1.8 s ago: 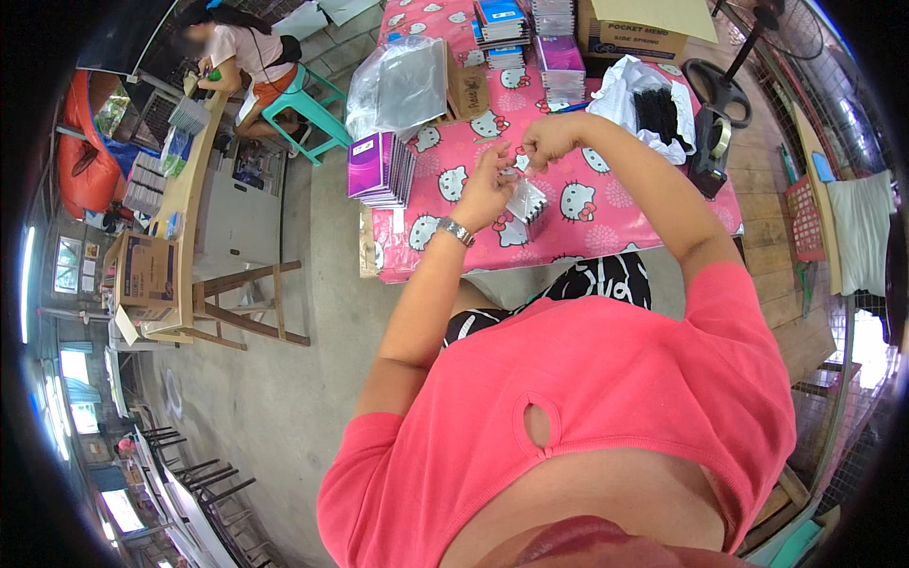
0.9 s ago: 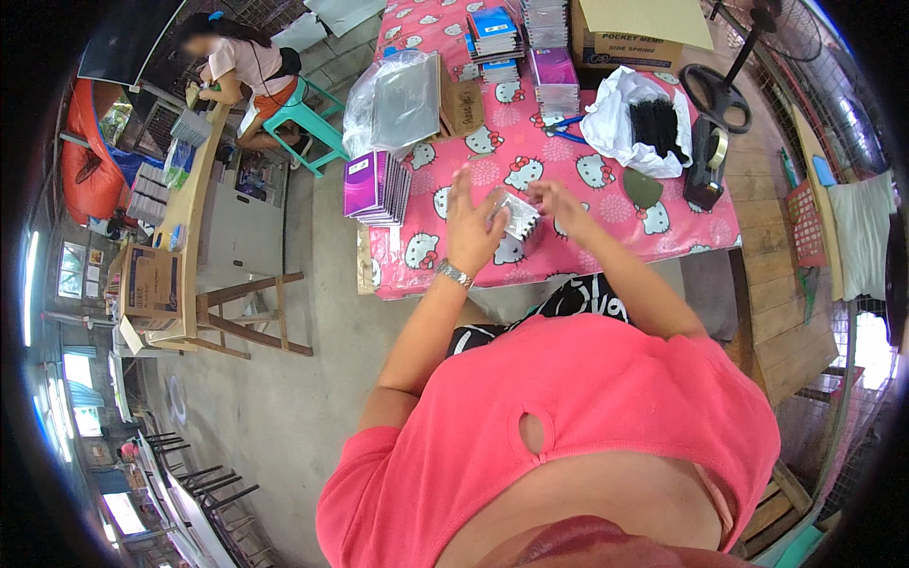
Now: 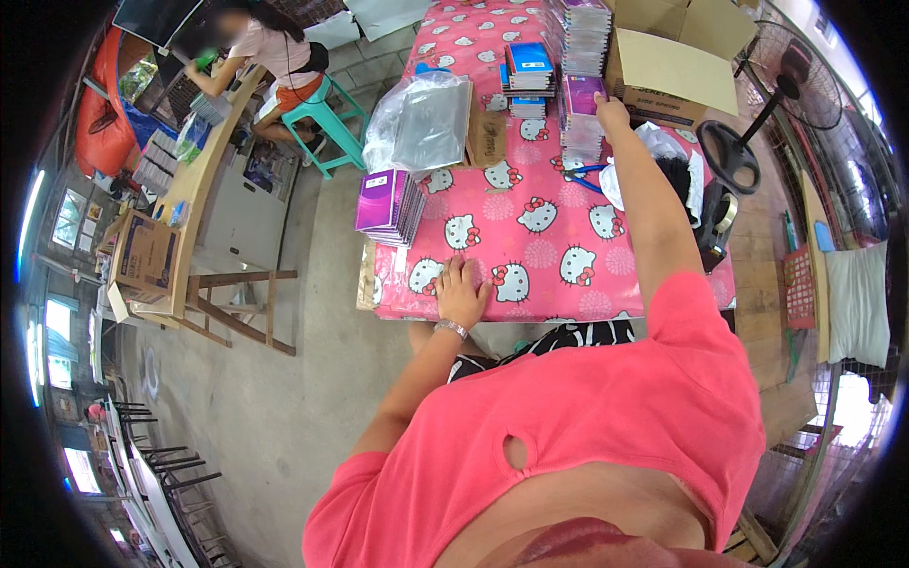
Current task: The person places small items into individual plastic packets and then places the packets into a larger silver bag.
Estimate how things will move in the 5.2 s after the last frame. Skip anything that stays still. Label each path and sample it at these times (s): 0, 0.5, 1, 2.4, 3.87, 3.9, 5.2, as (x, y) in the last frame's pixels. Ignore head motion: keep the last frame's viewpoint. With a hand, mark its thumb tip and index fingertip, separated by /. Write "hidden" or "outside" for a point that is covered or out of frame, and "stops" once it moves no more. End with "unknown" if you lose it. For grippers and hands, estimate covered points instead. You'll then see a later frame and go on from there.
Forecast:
blue spiral notebook stack: (528, 60) (528, 60) (528, 60) (528, 60) (511, 65) (508, 66) (542, 263)
clear plastic wrapping sheet: hidden hidden hidden (500, 221) (499, 246) (500, 247) (513, 257)
left hand: (485, 284)/(466, 262) (460, 232)/(453, 226) (429, 144)/(416, 155) (466, 142)/(466, 117) (529, 264)/(510, 226) (526, 263)/(508, 227) (533, 289)/(523, 243)
right hand: (590, 91)/(603, 98) (572, 125)/(589, 110) (536, 259)/(537, 237) (557, 249)/(551, 237) (527, 68)/(525, 78) (530, 75)/(527, 82) (549, 291)/(556, 236)

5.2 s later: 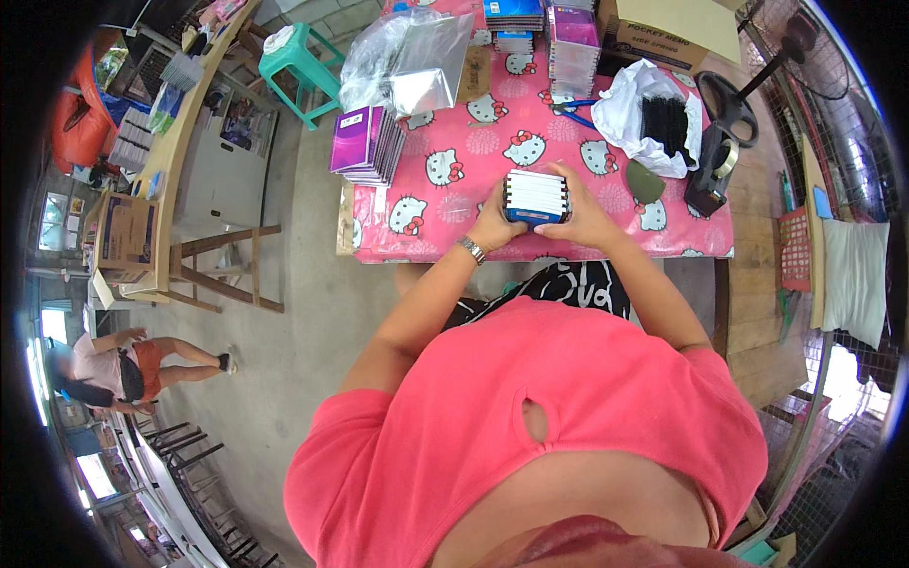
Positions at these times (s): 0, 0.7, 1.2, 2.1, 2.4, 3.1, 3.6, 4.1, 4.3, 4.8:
blue spiral notebook stack: (535, 197) (541, 197) (513, 192) (521, 193) (520, 191) (514, 189) (513, 190) (508, 182) (524, 182) (511, 180)
clear plastic wrapping sheet: (504, 192) (501, 183) (505, 185) (513, 199) (513, 189) (513, 189) (514, 203) (507, 202) (513, 209) (507, 202)
left hand: (526, 225)/(515, 177) (487, 199)/(490, 156) (464, 205)/(484, 153) (480, 158)/(483, 162) (478, 170)/(488, 181) (485, 186)/(486, 179) (529, 163)/(524, 162) (522, 158)/(508, 147) (501, 215)/(512, 148) (489, 181)/(473, 159)
right hand: (543, 227)/(550, 169) (555, 204)/(561, 170) (538, 189)/(540, 200) (553, 229)/(547, 228) (560, 173)/(550, 181) (548, 190)/(547, 185) (517, 231)/(511, 228) (520, 217)/(518, 221) (533, 216)/(527, 223) (559, 166)/(552, 172)

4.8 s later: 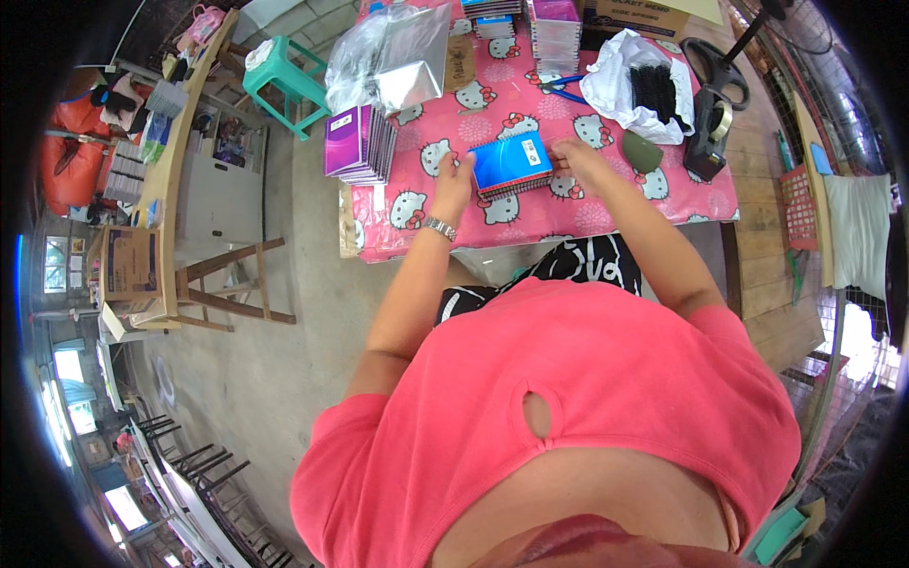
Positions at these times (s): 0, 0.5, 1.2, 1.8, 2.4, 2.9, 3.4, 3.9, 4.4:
clear plastic wrapping sheet: (507, 187) (507, 187) (502, 176) (514, 189) (514, 165) (504, 165) (512, 147) (512, 154) (501, 157)
left hand: (488, 166)/(470, 147) (469, 163)/(471, 165) (462, 115)/(463, 131) (491, 246)/(495, 237) (485, 203)/(480, 182) (539, 220)/(528, 178) (538, 211)/(531, 174) (499, 166)/(499, 139) (500, 177)/(500, 148)
right hand: (557, 145)/(550, 152) (546, 137)/(539, 148) (521, 189)/(518, 190) (578, 230)/(569, 213) (569, 165)/(562, 153) (504, 145)/(503, 137) (500, 124)/(499, 118) (518, 172)/(512, 163) (516, 171)/(509, 162)

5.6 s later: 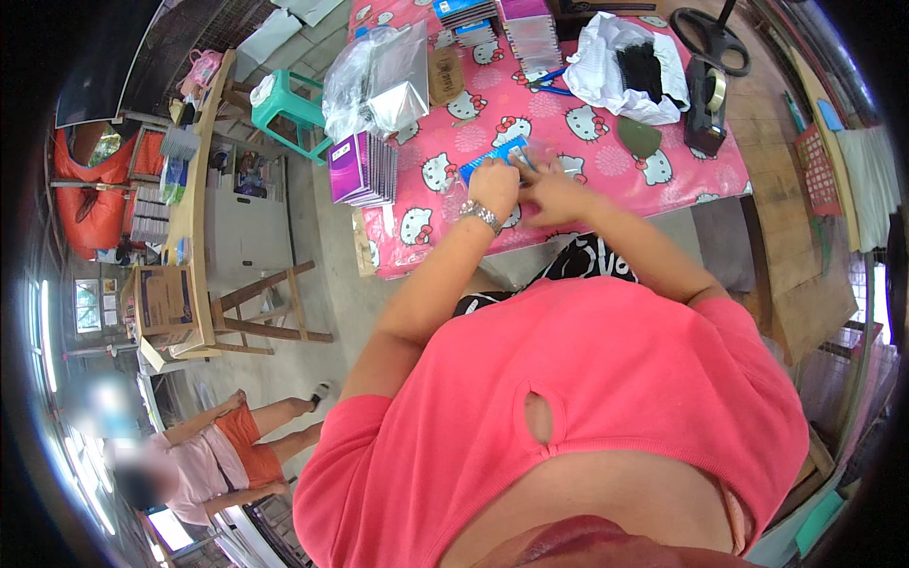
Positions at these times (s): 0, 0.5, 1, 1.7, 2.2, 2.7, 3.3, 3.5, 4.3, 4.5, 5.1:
blue spiral notebook stack: (498, 165) (503, 169) (507, 167) (495, 173) (503, 172) (477, 168) stops
clear plastic wrapping sheet: (498, 163) (502, 169) (507, 167) (495, 173) (503, 172) (476, 165) stops
left hand: (507, 184)/(503, 181) (518, 194)/(505, 173) (524, 197)/(513, 173) (520, 198)/(507, 183) (479, 182)/(461, 169) (406, 152)/(458, 164) (413, 167)/(421, 161) (443, 182)/(452, 169) (522, 196)/(476, 163) (525, 204)/(494, 161) (522, 197)/(499, 158)
right hand: (529, 219)/(513, 188) (715, 118)/(716, 122) (696, 147)/(697, 146) (518, 183)/(525, 179) (526, 204)/(541, 204) (514, 157)/(511, 166) (511, 156)/(504, 144) (486, 198)/(472, 174) (715, 120)/(717, 130) (717, 129)/(716, 130) (481, 158)/(494, 144)

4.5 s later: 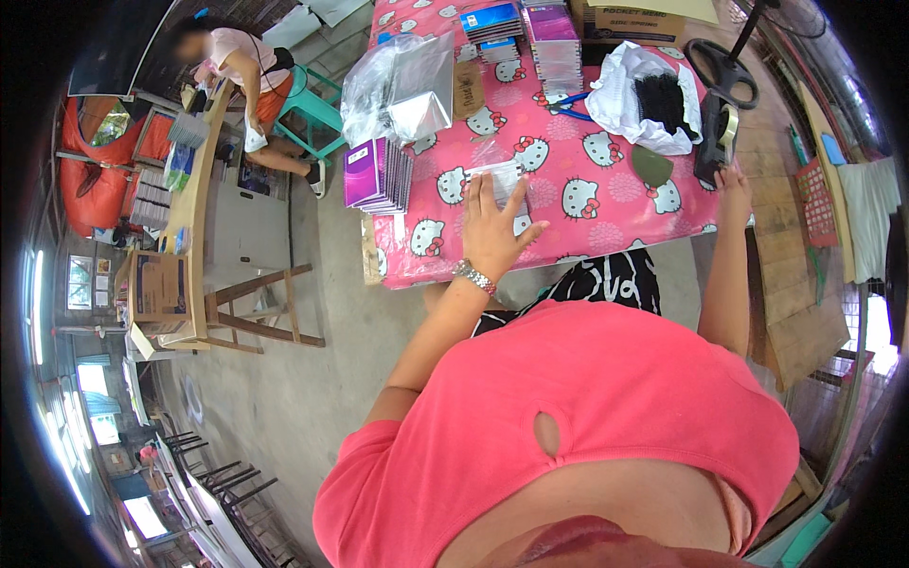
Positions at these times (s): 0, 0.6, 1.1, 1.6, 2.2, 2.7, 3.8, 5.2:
blue spiral notebook stack: (496, 185) (502, 186) (494, 185) (499, 185) (495, 184) (502, 180) (509, 182) (503, 202)
clear plastic wrapping sheet: (493, 176) (497, 176) (492, 175) (496, 168) (494, 180) (502, 178) (509, 181) (503, 200)
left hand: (543, 223)/(517, 178) (542, 216)/(523, 175) (495, 200)/(492, 175) (493, 170)/(494, 161) (488, 187)/(480, 178) (492, 178)/(487, 162) (498, 168)/(503, 158) (488, 196)/(479, 179)
right hand: (730, 164)/(728, 165) (503, 173)/(517, 161) (503, 207)/(502, 184) (502, 144)/(496, 116) (500, 178)/(495, 138) (739, 155)/(747, 158) (504, 170)/(521, 156) (517, 181)/(515, 151)

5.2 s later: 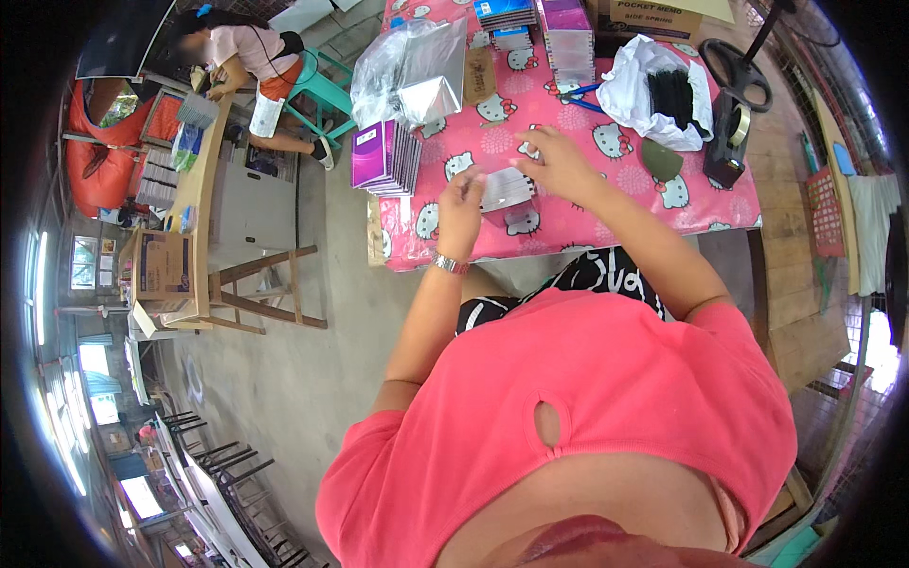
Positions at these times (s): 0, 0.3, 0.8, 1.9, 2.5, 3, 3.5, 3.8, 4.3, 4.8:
left hand: (490, 184)/(482, 166) (456, 215)/(455, 199) (510, 200)/(498, 183) (527, 214)/(520, 187) (515, 223)/(511, 196) (484, 207)/(484, 164) (492, 193)/(485, 182) (487, 188)/(477, 182) (488, 179)/(487, 162) (489, 177)/(492, 168)
right hand: (520, 169)/(518, 140) (548, 178)/(539, 168) (519, 242)/(502, 213) (690, 166)/(688, 165) (524, 170)/(547, 148) (499, 165)/(493, 163) (502, 185)/(498, 146) (653, 109)/(661, 93) (736, 155)/(734, 157) (649, 142)/(650, 143)

